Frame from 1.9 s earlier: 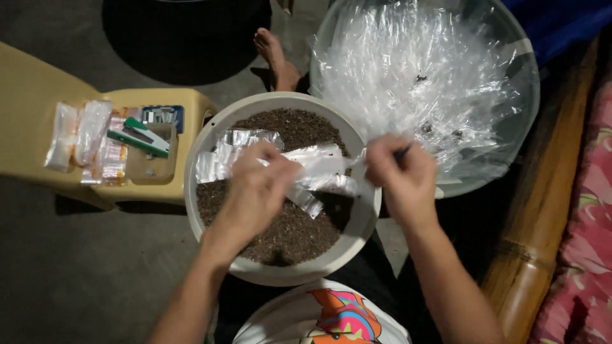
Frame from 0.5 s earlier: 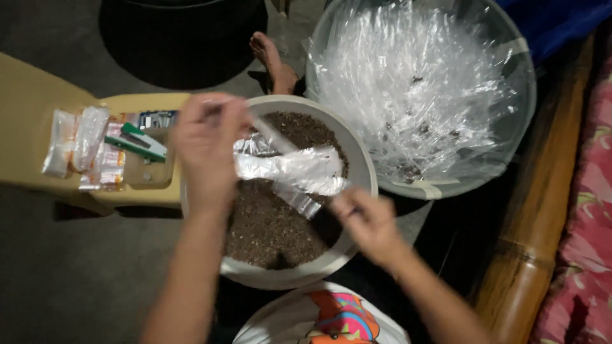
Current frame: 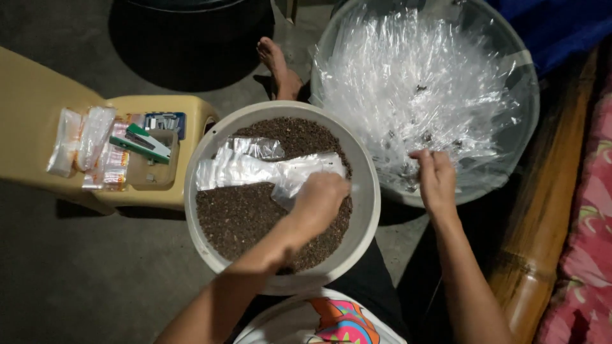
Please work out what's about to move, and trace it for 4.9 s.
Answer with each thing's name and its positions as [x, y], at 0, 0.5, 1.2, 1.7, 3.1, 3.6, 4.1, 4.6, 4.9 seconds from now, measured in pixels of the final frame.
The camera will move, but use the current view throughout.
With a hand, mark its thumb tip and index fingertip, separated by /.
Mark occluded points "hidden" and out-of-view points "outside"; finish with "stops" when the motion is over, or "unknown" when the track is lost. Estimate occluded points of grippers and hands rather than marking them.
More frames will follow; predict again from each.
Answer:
small blue plastic spoon: hidden hidden [353, 169] hidden [332, 197] [390, 170] [435, 149] [366, 183] [354, 184]
narrow clear plastic bag: [337, 188] [299, 188] [299, 226] [325, 188] [308, 198] [297, 183] [418, 142] hidden hidden
narrow clear plastic bag: hidden hidden hidden hidden hidden hidden hidden [318, 199] [301, 184]
left hand: [341, 192]/[343, 195] [301, 199]/[281, 186] [320, 210]/[307, 191] [330, 210]/[330, 188] [308, 202]/[304, 184] [287, 161]/[287, 160] [337, 160]/[341, 159] [338, 180]/[340, 174] [296, 202]/[272, 188]
right hand: [423, 153]/[409, 157] [305, 193]/[292, 183] [358, 162]/[341, 166] [344, 187]/[331, 179] [313, 201]/[314, 192] [309, 196]/[306, 197] [425, 149]/[424, 149] [372, 167]/[365, 170] [294, 195]/[291, 198]

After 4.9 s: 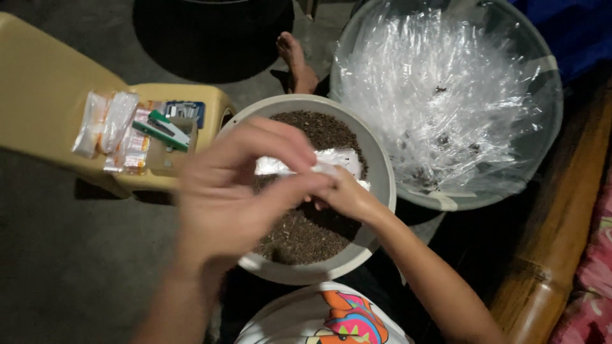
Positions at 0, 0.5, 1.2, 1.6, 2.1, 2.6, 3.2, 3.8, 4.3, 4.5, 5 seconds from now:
small blue plastic spoon: [370, 180] [348, 180] [337, 179] [343, 176] [352, 173] [318, 194] [342, 227] [354, 190] [362, 205] [366, 210] [453, 153]
narrow clear plastic bag: [319, 176] [314, 228] [316, 199] [302, 200] [318, 231] [318, 182] [313, 191] [328, 191] [316, 176] [303, 153] [420, 153]
left hand: [321, 188]/[302, 171] [335, 228]/[320, 215] [329, 182]/[314, 147] [301, 202]/[278, 190] [330, 227]/[320, 214] [336, 172]/[307, 158] [309, 162]/[314, 156] [326, 195]/[328, 184] [304, 155]/[308, 154] [265, 97]/[266, 101] [346, 193]/[342, 193]
right hand: [309, 189]/[307, 192] [352, 162]/[344, 176] [325, 193]/[316, 190] [321, 192]/[312, 184] [354, 159]/[345, 169] [308, 207]/[312, 196] [329, 219]/[321, 225] [328, 195]/[333, 188] [327, 193]/[324, 195] [344, 207]/[344, 206] [447, 144]/[422, 155]

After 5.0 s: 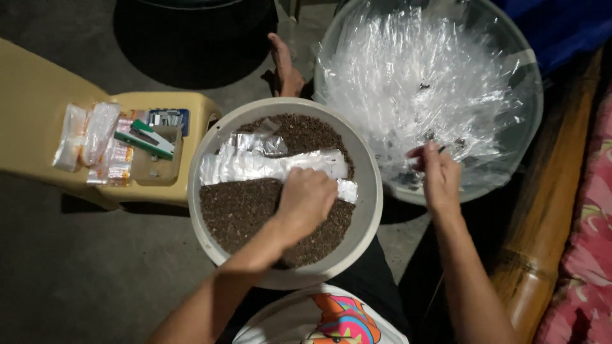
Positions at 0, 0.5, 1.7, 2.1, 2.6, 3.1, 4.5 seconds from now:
small blue plastic spoon: [438, 152] [305, 190] [310, 205] [383, 178] [330, 170] [345, 199] hidden
narrow clear plastic bag: hidden [293, 178] [310, 193] [322, 173] [316, 189] [316, 205] [419, 152]
left hand: [335, 194]/[331, 194] [290, 180]/[274, 169] [325, 186]/[299, 170] [292, 171]/[292, 176] [303, 191]/[319, 192] [315, 197]/[311, 190] [336, 196]/[344, 199]
right hand: [431, 143]/[408, 155] [308, 186]/[302, 188] [299, 219]/[296, 203] [349, 172]/[354, 174] [323, 174]/[323, 173] [328, 203]/[331, 216] [422, 156]/[416, 156]

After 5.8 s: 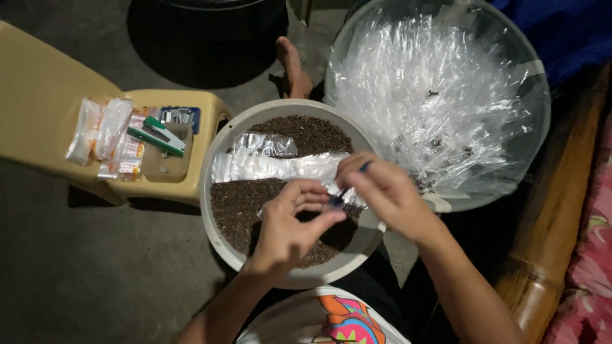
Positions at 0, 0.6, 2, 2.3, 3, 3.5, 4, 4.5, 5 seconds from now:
small blue plastic spoon: [350, 186] hidden hidden [362, 206] [384, 181] [371, 184] [351, 189] [339, 211] [327, 231]
narrow clear plastic bag: [320, 218] [346, 186] [329, 190] [301, 146] hidden hidden hidden hidden hidden
narrow clear plastic bag: hidden hidden hidden hidden [340, 191] [296, 202] [318, 225] [324, 189] [305, 196]
left hand: [345, 215]/[326, 187] [346, 208]/[345, 190] [323, 189]/[329, 184] [262, 91]/[262, 94] [351, 183]/[348, 179] [290, 187]/[257, 165] [340, 229]/[327, 202] [340, 200]/[331, 171] [302, 164]/[312, 155]
right hand: [350, 178]/[341, 186] [360, 173]/[354, 172] [334, 182]/[329, 173] [343, 200]/[344, 203] [390, 166]/[378, 161] [301, 212]/[295, 210] [351, 184]/[345, 192] [329, 206]/[321, 185] [320, 229]/[309, 228]

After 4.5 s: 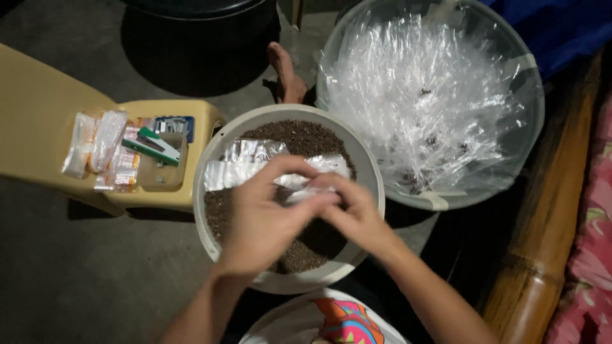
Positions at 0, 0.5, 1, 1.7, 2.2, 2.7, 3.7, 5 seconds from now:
small blue plastic spoon: [330, 213] [320, 233] [343, 182] hidden hidden [369, 177] hidden [315, 202]
narrow clear plastic bag: [314, 192] [296, 199] [315, 178] [288, 153] [423, 148] hidden hidden hidden
narrow clear plastic bag: hidden hidden hidden hidden [348, 205] [328, 192] [314, 187] [305, 176]
left hand: [328, 202]/[318, 174] [292, 168]/[302, 158] [312, 166]/[318, 160] [255, 113]/[261, 120] [333, 205]/[336, 202] [331, 183]/[334, 177] [326, 197]/[324, 185] [298, 165]/[297, 160]
right hand: [321, 208]/[312, 188] [312, 232]/[302, 231] [321, 188]/[323, 186] [330, 207]/[329, 209] [419, 149]/[429, 143] [372, 164]/[359, 166] [309, 202]/[300, 194] [320, 193]/[323, 165]

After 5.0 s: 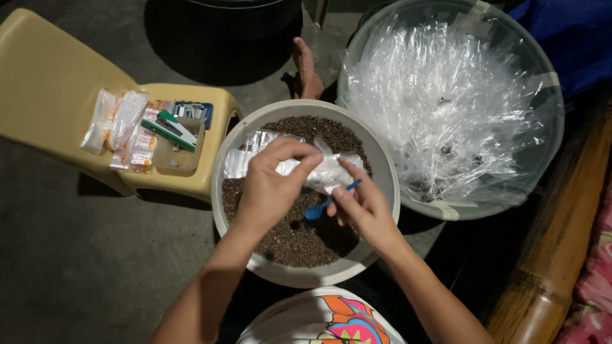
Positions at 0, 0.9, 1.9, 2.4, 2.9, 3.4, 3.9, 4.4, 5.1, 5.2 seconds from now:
small blue plastic spoon: [332, 199] [349, 181] [406, 184] [355, 171] [367, 205] [375, 217] hidden hidden [352, 193] [381, 171]
narrow clear plastic bag: [326, 172] [315, 224] [342, 173] [344, 193] [332, 206] [317, 151] [439, 159] hidden hidden hidden
narrow clear plastic bag: hidden hidden hidden hidden hidden hidden [364, 195] [347, 181] [322, 222] [328, 226]
left hand: [322, 160]/[321, 155] [331, 224]/[319, 215] [312, 160]/[312, 165] [340, 192]/[348, 196] [327, 192]/[326, 187] [287, 97]/[290, 100] [355, 198]/[367, 198] [351, 184]/[355, 176] [339, 229]/[331, 209] [345, 211]/[333, 196]
right hand: [339, 190]/[342, 162] [359, 154]/[349, 170] [378, 179]/[376, 178] [351, 171]/[343, 177] [347, 206]/[346, 221] [351, 210]/[352, 213] [447, 162]/[438, 163] [324, 194]/[318, 190] [353, 189]/[349, 196] [376, 173]/[358, 175]

